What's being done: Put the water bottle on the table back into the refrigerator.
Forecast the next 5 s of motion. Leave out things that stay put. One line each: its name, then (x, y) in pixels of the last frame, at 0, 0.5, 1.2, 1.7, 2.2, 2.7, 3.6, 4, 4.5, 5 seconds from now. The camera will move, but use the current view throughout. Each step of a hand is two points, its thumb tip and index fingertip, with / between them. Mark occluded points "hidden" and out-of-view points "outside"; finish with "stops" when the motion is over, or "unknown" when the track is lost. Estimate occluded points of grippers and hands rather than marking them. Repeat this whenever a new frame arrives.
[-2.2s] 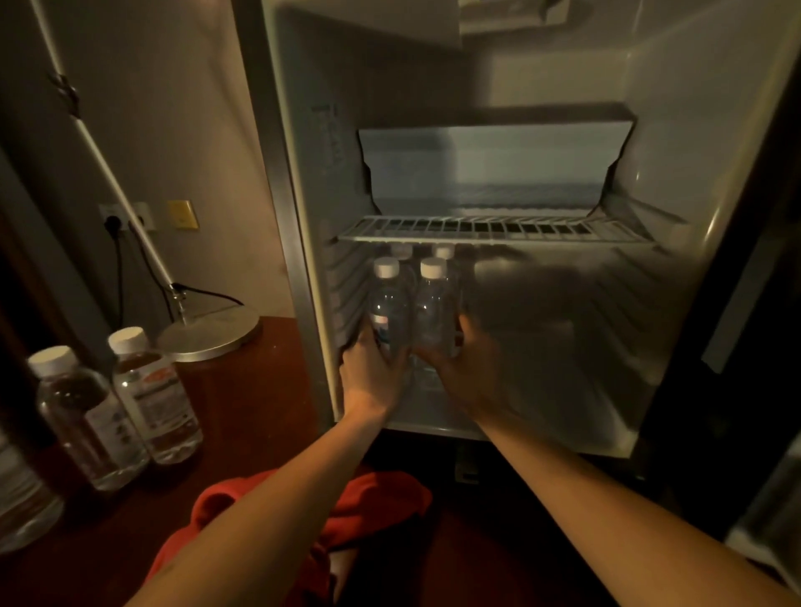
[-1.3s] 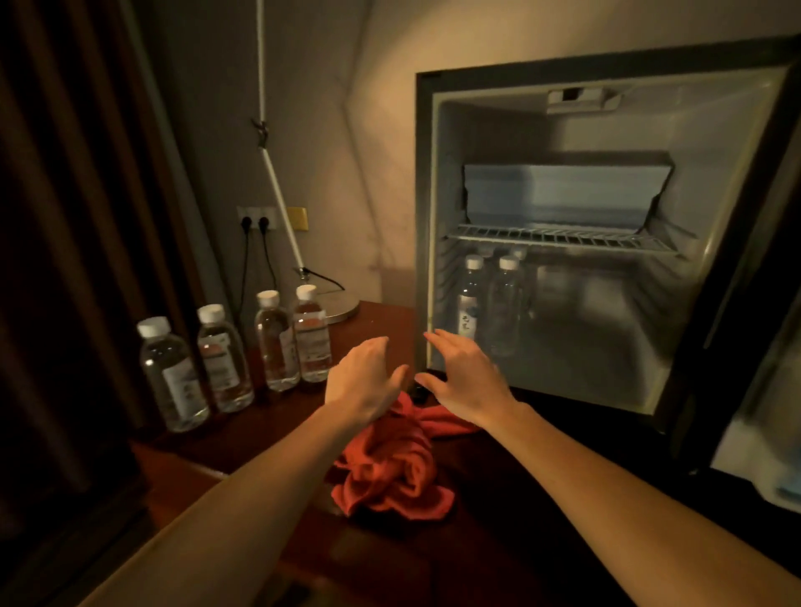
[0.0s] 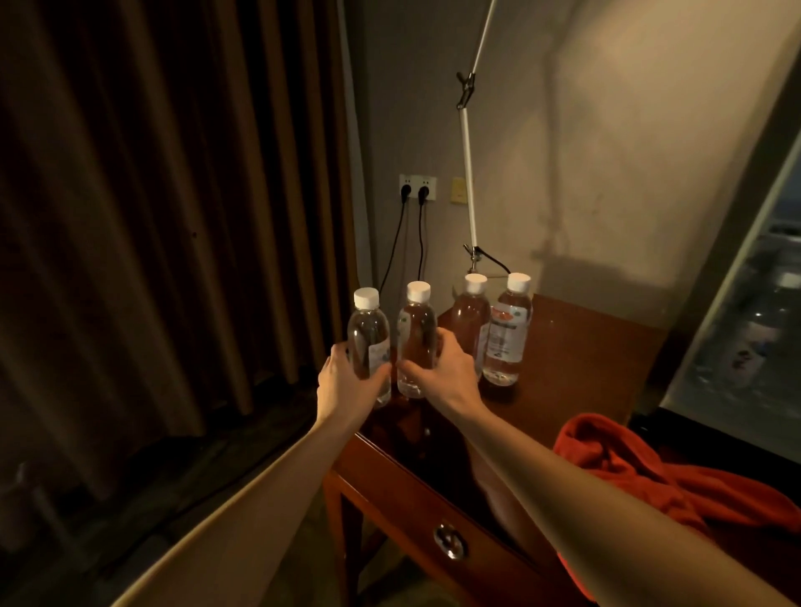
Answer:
clear water bottle with white cap: (369, 350) (392, 352) (793, 377) outside outside outside outside stops
clear water bottle with red and white label: (417, 342) (443, 346) outside outside outside outside outside stops
left hand: (393, 361)/(359, 345) (414, 369)/(385, 351) outside/(773, 372) outside outside outside outside/(785, 393) (590, 413)/(558, 356) (471, 376)/(447, 335) (491, 354)/(457, 328)
right hand: (396, 363)/(425, 330) (430, 366)/(452, 338) outside outside outside outside outside (622, 426)/(628, 361) (520, 388)/(530, 331) (490, 345)/(514, 326)

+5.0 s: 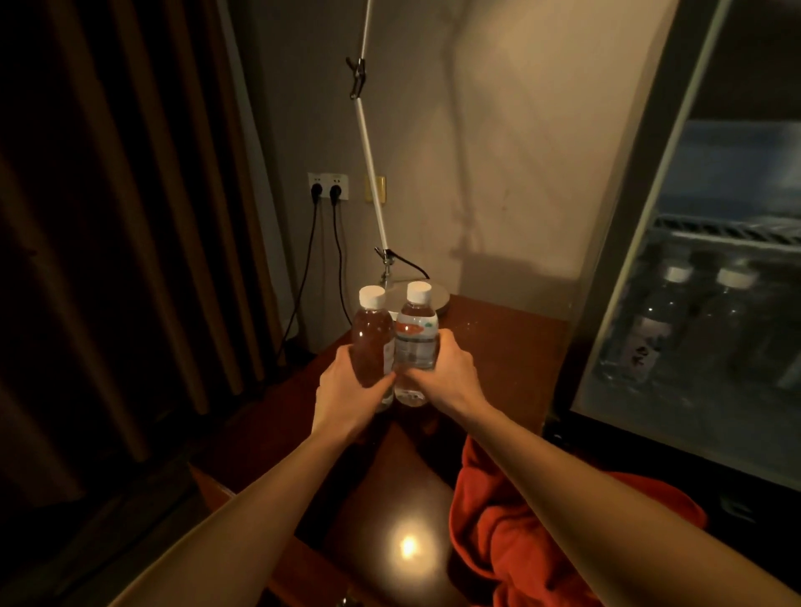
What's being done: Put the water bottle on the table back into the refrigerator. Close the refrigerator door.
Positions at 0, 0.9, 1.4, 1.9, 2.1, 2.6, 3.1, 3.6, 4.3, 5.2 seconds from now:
clear water bottle with white cap: (373, 348) (561, 366) outside outside outside outside stops
clear water bottle with red and white label: (416, 344) (646, 381) outside outside outside outside outside stops
left hand: (397, 374)/(360, 347) (599, 415)/(552, 376) outside/(784, 411) outside/(791, 378) outside/(781, 365) outside outside outside unknown
right hand: (394, 365)/(422, 340) (602, 408)/(644, 381) outside outside outside outside outside outside unknown

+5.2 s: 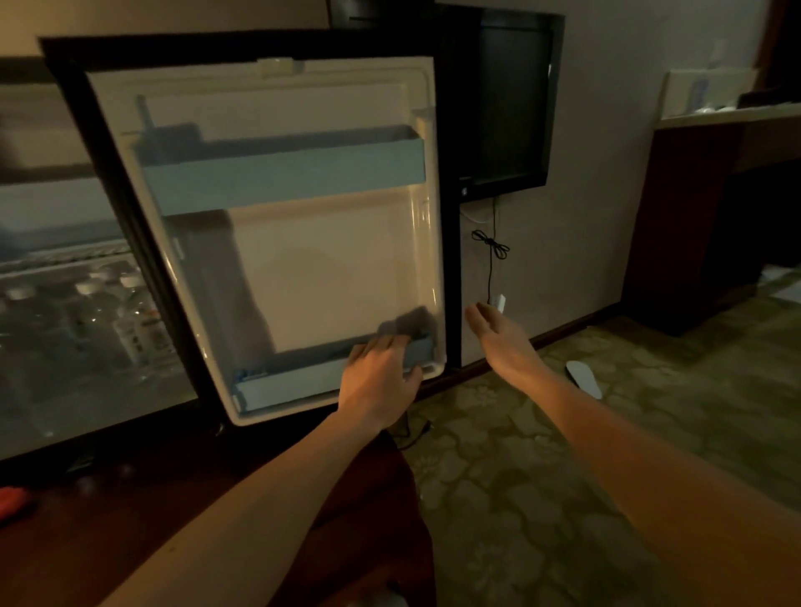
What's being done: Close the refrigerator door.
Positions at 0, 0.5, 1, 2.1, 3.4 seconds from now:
mini refrigerator door: (288, 238) (290, 256) (171, 338) outside (54, 282)
red cloth: (10, 503) (10, 503) (10, 503) outside outside
left hand: (421, 360)/(409, 334) (438, 431)/(384, 428) outside/(189, 497) outside outside
right hand: (469, 306)/(477, 302) (474, 368)/(466, 339) outside/(275, 527) outside outside

